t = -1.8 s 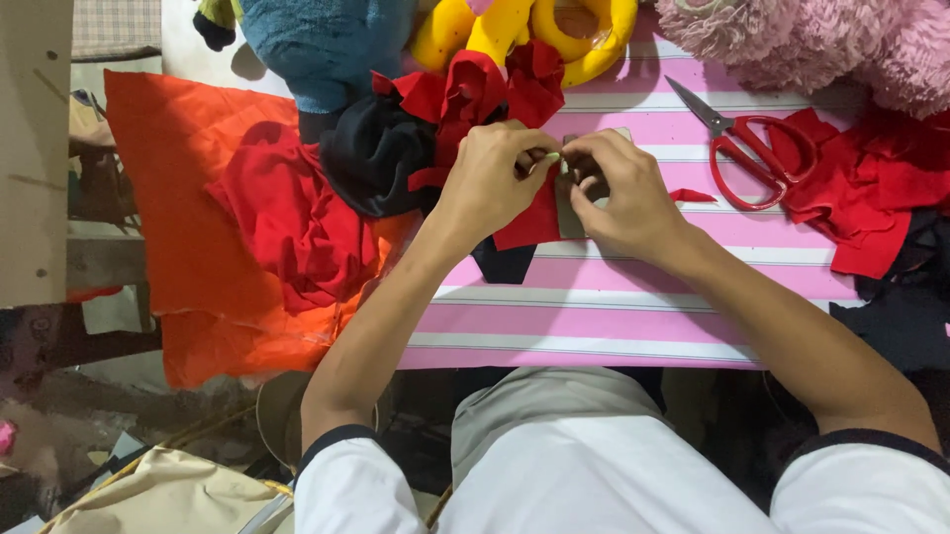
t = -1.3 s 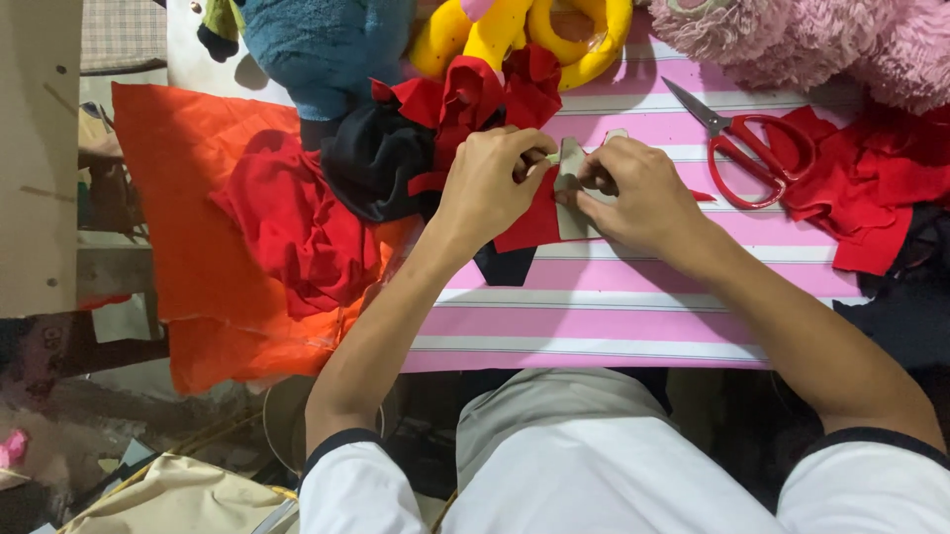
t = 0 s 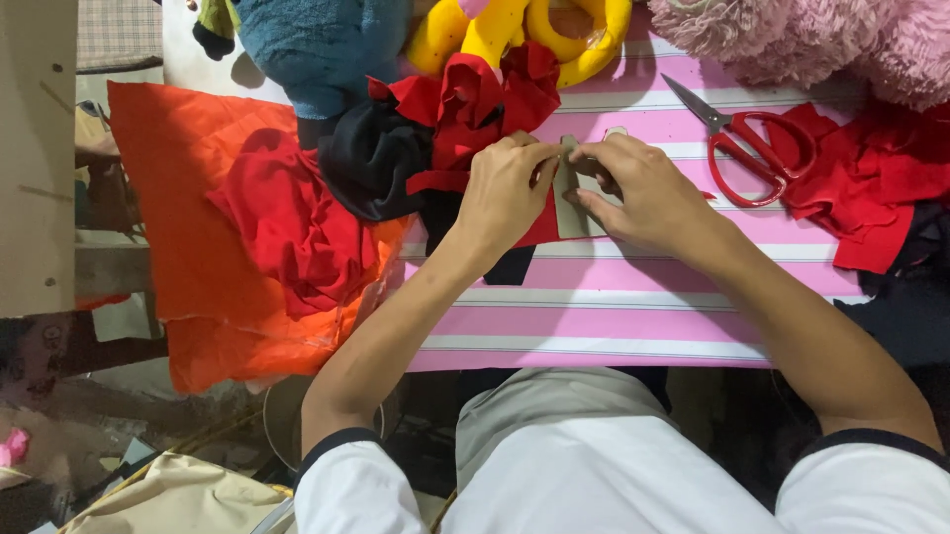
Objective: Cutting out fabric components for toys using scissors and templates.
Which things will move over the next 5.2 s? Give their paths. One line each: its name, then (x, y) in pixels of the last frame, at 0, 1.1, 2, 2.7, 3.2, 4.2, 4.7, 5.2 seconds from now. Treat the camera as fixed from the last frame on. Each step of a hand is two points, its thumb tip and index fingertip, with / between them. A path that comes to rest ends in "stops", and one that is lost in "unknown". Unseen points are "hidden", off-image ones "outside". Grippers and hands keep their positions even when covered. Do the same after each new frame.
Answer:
left hand: (552, 158)/(562, 151) (556, 162)/(564, 161) (551, 171)/(556, 175) (544, 200)/(550, 192) (544, 222)/(542, 229) (543, 215)/(545, 211) (544, 180)/(550, 174) (546, 209)/(551, 212)

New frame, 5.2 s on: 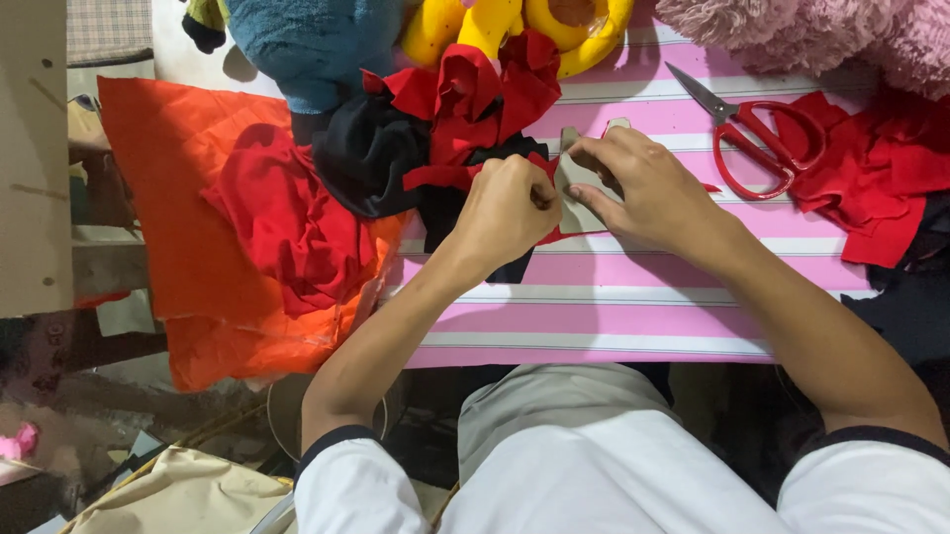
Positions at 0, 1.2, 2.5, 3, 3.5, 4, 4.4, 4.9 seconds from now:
red-handled scissors: (745, 132) (745, 132) (745, 132) (745, 132) (729, 119) (726, 128) (707, 105) (644, 189)
grey cardboard template: (586, 188) (585, 190) (632, 161) (642, 172) (639, 150) stops
flat red fabric piece: (549, 230) (549, 230) (549, 230) (579, 195) (579, 182) (564, 159) (560, 150) (501, 122)
small yellow-green chalk: hidden (550, 169) (575, 146) (623, 107) (622, 99) (622, 99) hidden hidden
left hand: (547, 204)/(552, 207) (538, 168)/(549, 164) (568, 145)/(566, 152) (546, 153)/(546, 132) (550, 164)/(541, 157) (560, 166)/(535, 94) (546, 167)/(562, 108) (499, 166)/(510, 55)
right hand: (572, 191)/(575, 153) (566, 207)/(572, 148) (579, 185)/(606, 129) (632, 110)/(630, 103) (742, 124)/(758, 111) (741, 155)/(753, 108) (673, 145)/(700, 76) (648, 240)/(602, 164)

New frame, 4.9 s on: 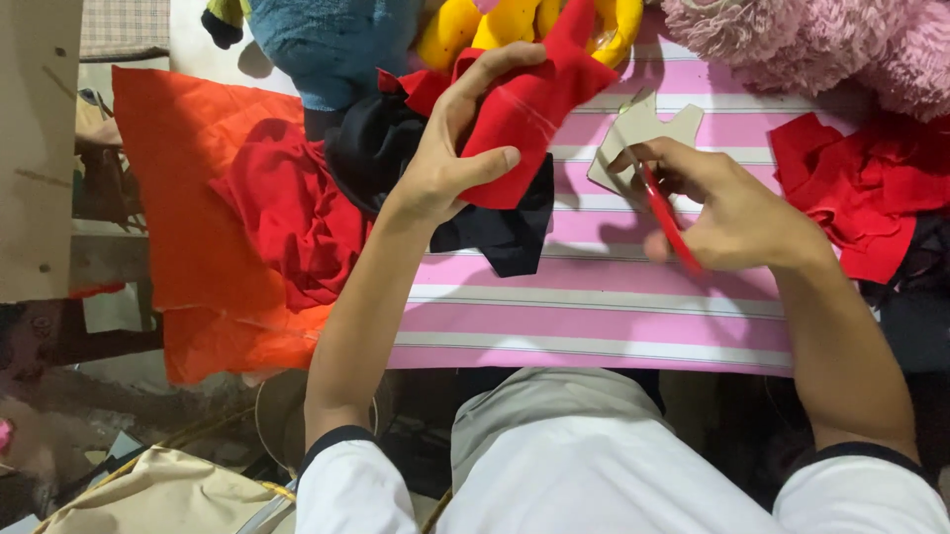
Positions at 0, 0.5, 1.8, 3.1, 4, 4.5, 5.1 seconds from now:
red-handled scissors: (653, 196) (619, 209) (611, 211) stops
flat red fabric piece: (531, 113) (548, 127) stops
left hand: (518, 164)/(534, 58) (528, 176)/(560, 76) (537, 175)/(576, 83) (535, 177)/(575, 84) (539, 161)/(572, 79) stops
right hand: (654, 247)/(611, 171) (616, 253)/(580, 211) (599, 238)/(577, 212) (599, 235)/(578, 212) (595, 236)/(581, 215) stops

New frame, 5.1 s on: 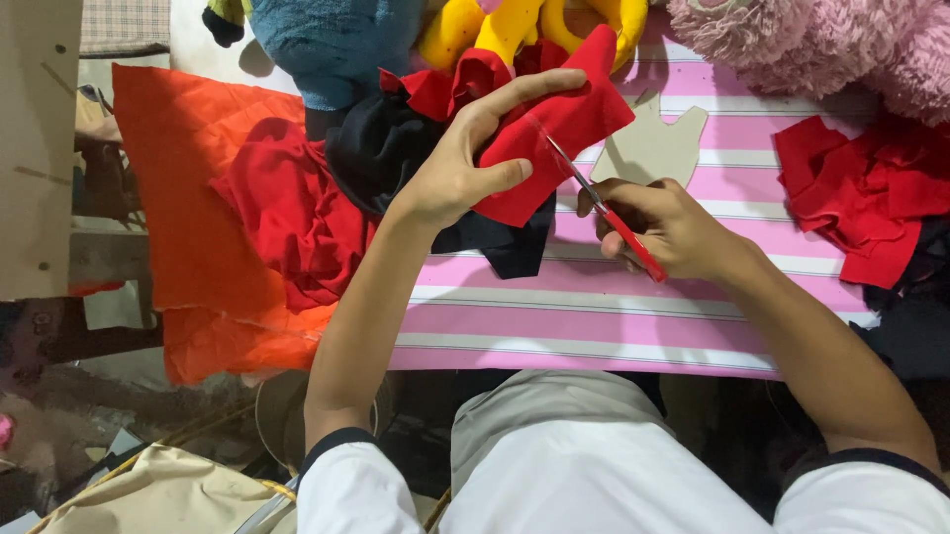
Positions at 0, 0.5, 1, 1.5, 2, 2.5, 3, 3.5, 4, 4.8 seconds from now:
flat red fabric piece: (552, 133) (553, 130) (572, 139) (572, 139) (577, 138) (577, 140) (578, 140) (575, 117) (585, 120) (604, 129)
left hand: (536, 168)/(574, 79) (528, 167)/(569, 74) (538, 183)/(591, 96) (557, 186)/(594, 87) (539, 184)/(596, 90) (538, 187)/(601, 93) (541, 181)/(600, 102) (531, 164)/(585, 87) (541, 186)/(601, 94) (578, 208)/(612, 93)
right hand: (593, 243)/(582, 220) (595, 264)/(582, 226) (613, 260)/(584, 224) (595, 257)/(583, 222) (594, 252)/(582, 214) (614, 234)/(580, 217) (608, 240)/(584, 224) (626, 238)/(596, 220) (601, 240)/(589, 220) (605, 242)/(587, 223)

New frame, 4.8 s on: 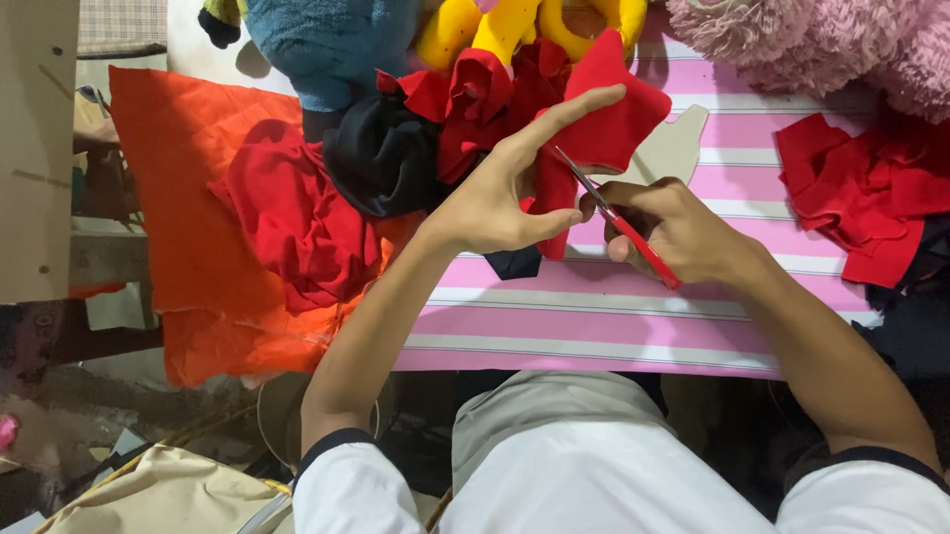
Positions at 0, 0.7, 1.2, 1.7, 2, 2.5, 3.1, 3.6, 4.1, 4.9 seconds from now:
left hand: (577, 210)/(611, 93) (578, 220)/(617, 106) (578, 224)/(615, 112) (578, 223)/(615, 110) (576, 222)/(613, 106) (550, 182)/(601, 110) (556, 186)/(607, 116) (559, 188)/(607, 113) (563, 191)/(604, 108) (554, 185)/(597, 97)

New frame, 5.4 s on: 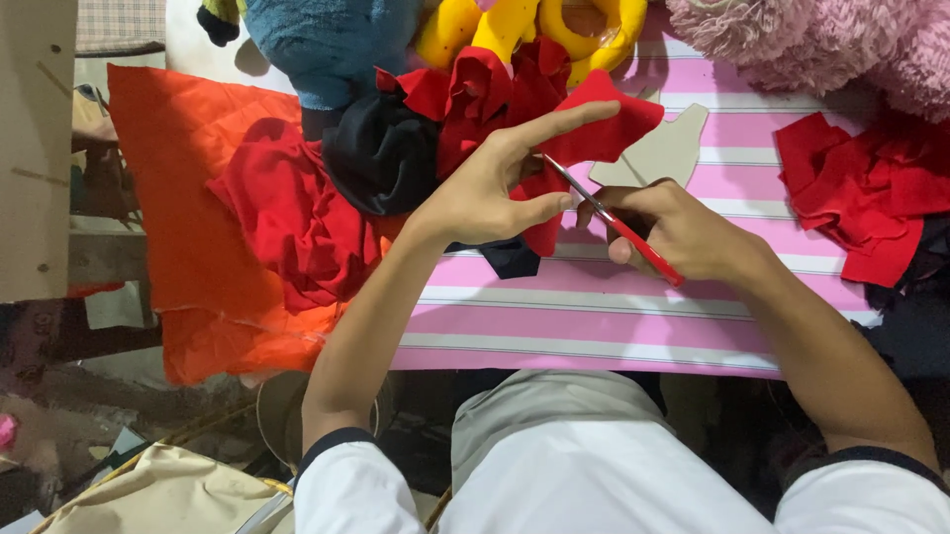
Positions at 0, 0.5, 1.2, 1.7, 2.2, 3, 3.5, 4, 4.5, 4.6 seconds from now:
flat red fabric piece: (597, 132) (597, 141) (549, 92) (563, 139) (528, 152) (590, 176) (590, 170) (590, 164) (582, 155) (580, 152)
left hand: (568, 197)/(615, 110) (572, 204)/(618, 116) (535, 143)/(569, 81) (537, 157)/(569, 117) (535, 174)/(581, 81) (570, 185)/(609, 97) (538, 187)/(603, 123) (601, 191)/(599, 160) (583, 155)/(586, 131) (582, 157)/(591, 126)
right hand: (612, 241)/(585, 227) (618, 237)/(577, 214) (602, 235)/(593, 182) (621, 233)/(619, 201) (614, 228)/(586, 173) (623, 180)/(623, 177) (655, 149)/(644, 135) (631, 156)/(638, 144) (651, 140)/(648, 134) (648, 140)/(647, 133)

